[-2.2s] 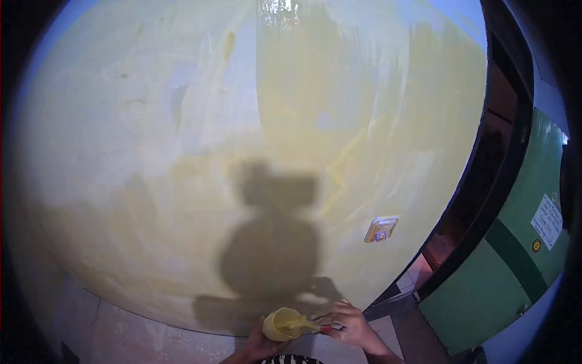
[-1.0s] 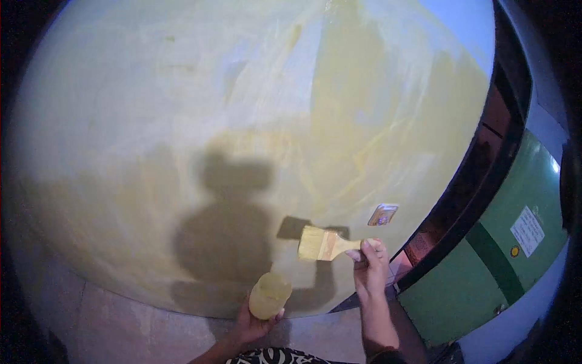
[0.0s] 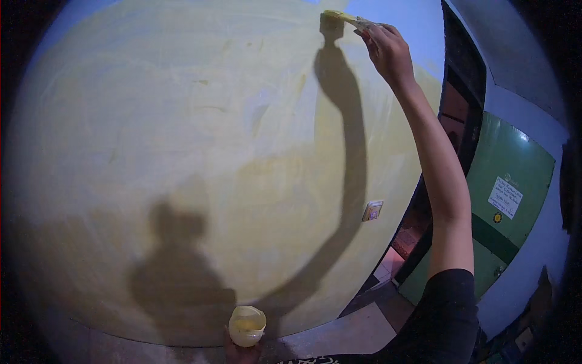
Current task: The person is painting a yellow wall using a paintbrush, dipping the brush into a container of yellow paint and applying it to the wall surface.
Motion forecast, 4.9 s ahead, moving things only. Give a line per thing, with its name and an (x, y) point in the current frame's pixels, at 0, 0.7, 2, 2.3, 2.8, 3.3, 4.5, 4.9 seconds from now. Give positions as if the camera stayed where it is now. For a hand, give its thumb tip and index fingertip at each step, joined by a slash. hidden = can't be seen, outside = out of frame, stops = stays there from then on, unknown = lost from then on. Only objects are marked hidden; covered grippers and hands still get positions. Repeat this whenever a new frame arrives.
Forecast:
paintbrush with red-tipped handle: (351, 20) (363, 40) (358, 87) (364, 80) (359, 72) (368, 56) (384, 76) (370, 89)
plastic container of yellow paint: (246, 326) (256, 318) (254, 318) (262, 314) (264, 313) (265, 311) (268, 311) (272, 314)
left hand: (220, 327)/(246, 320) (231, 316)/(255, 312) (229, 316)/(254, 312) (237, 311)/(261, 308) (240, 311)/(264, 307) (240, 309)/(266, 305) (244, 308)/(269, 305) (248, 310)/(273, 307)
right hand: (363, 35)/(360, 23) (375, 58)/(375, 47) (366, 105)/(365, 95) (379, 100)/(379, 90) (368, 87)/(369, 80) (366, 59)/(367, 53) (394, 93)/(395, 86) (377, 106)/(379, 98)

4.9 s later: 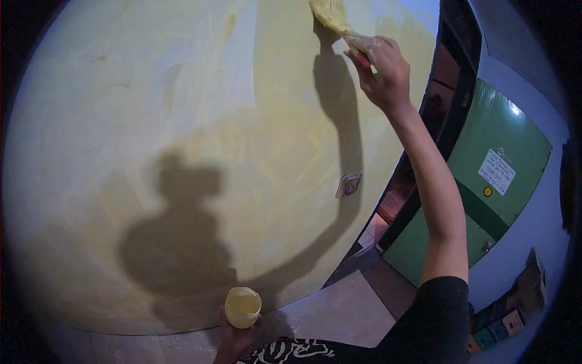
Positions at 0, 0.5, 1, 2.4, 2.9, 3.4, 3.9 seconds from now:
paintbrush with red-tipped handle: (342, 29) (398, 36) (350, 104) (384, 52) (357, 126) (362, 114) (382, 80)
plastic container of yellow paint: (243, 308) (247, 300) (254, 297) (266, 294) (262, 288) (266, 294) (271, 293)
left hand: (217, 306)/(244, 299) (223, 297)/(251, 293) (229, 294)/(256, 289) (243, 292)/(269, 286) (242, 287)/(267, 281) (246, 291)/(271, 286) (249, 289)/(276, 285)
right hand: (354, 52)/(356, 41) (390, 39)/(389, 27) (365, 131)/(361, 119) (380, 62)/(382, 49) (372, 153)/(367, 140) (365, 141)/(366, 128) (393, 110)/(393, 96)

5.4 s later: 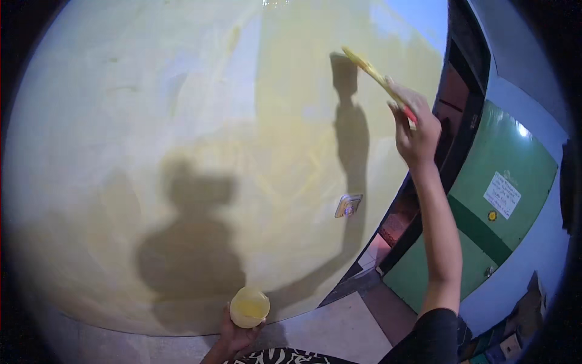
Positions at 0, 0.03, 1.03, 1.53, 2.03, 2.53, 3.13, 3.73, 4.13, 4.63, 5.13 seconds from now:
paintbrush with red-tipped handle: (376, 76) (371, 80) (206, 334) (196, 345) (200, 352) (202, 354) (206, 357) (207, 358) (194, 355) (210, 350) (226, 352)
plastic container of yellow paint: (249, 308) (246, 310) (204, 334) (207, 337) (207, 346) (206, 348) (211, 350) (212, 352) (210, 349) (208, 349) (213, 353)
left hand: (225, 302)/(252, 300) (222, 303)/(250, 302) (173, 324)/(199, 320) (173, 326)/(198, 322) (174, 330)/(200, 326) (174, 331)/(199, 327) (180, 333)/(203, 331) (182, 334)/(204, 332) (177, 333)/(203, 332) (171, 338)/(201, 334) (181, 341)/(207, 341)
right hand: (389, 104)/(390, 87) (385, 116)/(387, 99) (240, 344)/(240, 333) (222, 363)/(211, 351) outside/(208, 363) outside outside outside outside/(203, 361) (231, 342)/(231, 341) (245, 339)/(241, 338)

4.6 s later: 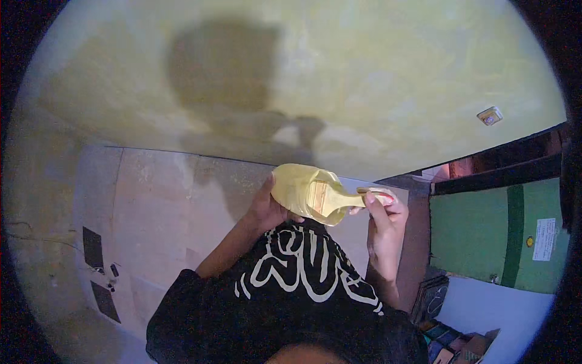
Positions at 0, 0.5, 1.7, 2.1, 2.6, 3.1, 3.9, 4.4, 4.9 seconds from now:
paintbrush with red-tipped handle: (331, 197) (339, 203) (314, 208) (312, 209) (303, 210) (301, 208) (320, 229) (327, 222) (369, 217)
plastic container of yellow paint: (306, 193) (310, 199) (306, 207) (303, 207) (292, 203) (289, 202) (300, 209) (304, 210) (325, 203)
left hand: (267, 171)/(301, 172) (279, 176)/(305, 182) (284, 176)/(314, 189) (282, 177)/(314, 189) (272, 184)/(307, 192) (275, 185)/(304, 195) (281, 182)/(314, 195) (286, 181)/(317, 194) (311, 175)/(335, 191)
right hand: (366, 195)/(363, 193) (374, 196)/(366, 193) (334, 247)/(331, 240) (329, 247)/(328, 240) (322, 241)/(316, 232) (318, 242)/(312, 230) (332, 236)/(335, 225) (356, 209)/(351, 210) (396, 212)/(393, 214)

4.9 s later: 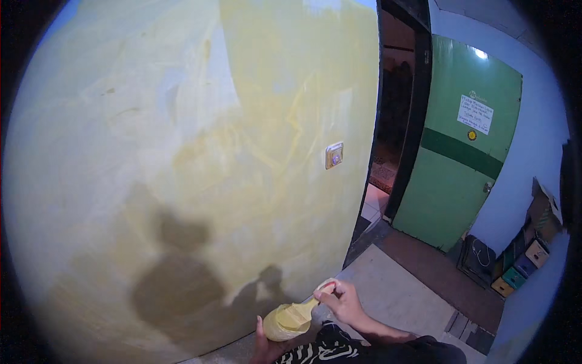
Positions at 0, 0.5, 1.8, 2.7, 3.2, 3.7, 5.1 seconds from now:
paintbrush with red-tipped handle: (302, 311) (354, 150) (357, 7) (357, 9) (350, 23) (343, 32) (329, 6)
plastic container of yellow paint: (285, 323) (296, 281) (304, 265) (311, 274) (310, 276) (310, 274) (298, 278)
left hand: (257, 315)/(285, 310) (272, 278)/(303, 275) (285, 263)/(302, 256) (299, 268)/(309, 261) (300, 269)/(305, 263) (305, 268)/(306, 262) (282, 280)/(300, 269)
right hand: (317, 292)/(318, 295) (384, 150)/(376, 147) (371, 20)/(370, 12) (369, 22)/(369, 15) (360, 36)/(359, 28) (355, 42)/(353, 35) (330, 12)/(329, 6)

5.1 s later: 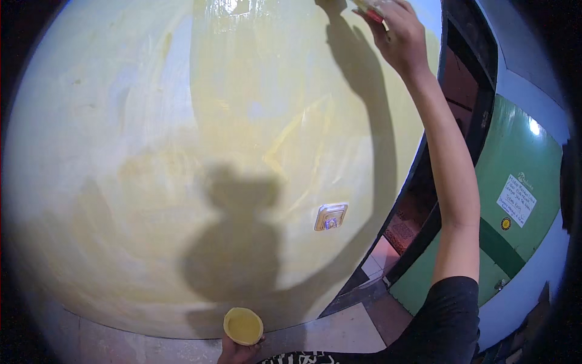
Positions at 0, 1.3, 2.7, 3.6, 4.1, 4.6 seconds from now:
paintbrush with red-tipped handle: (363, 5) (217, 328) (180, 347) (171, 348) stops
plastic container of yellow paint: (243, 326) (191, 335) (188, 343) (182, 346) (187, 347) (189, 345)
left hand: (226, 320)/(248, 318) (166, 324)/(187, 321) (158, 323)/(181, 322) (151, 324)/(175, 324) (159, 326)/(183, 328) (165, 330)/(185, 328)
right hand: (363, 14)/(362, 5) (242, 343)/(245, 328) outside/(185, 360) outside/(179, 360) (187, 349)/(186, 343) (185, 351)/(183, 344)

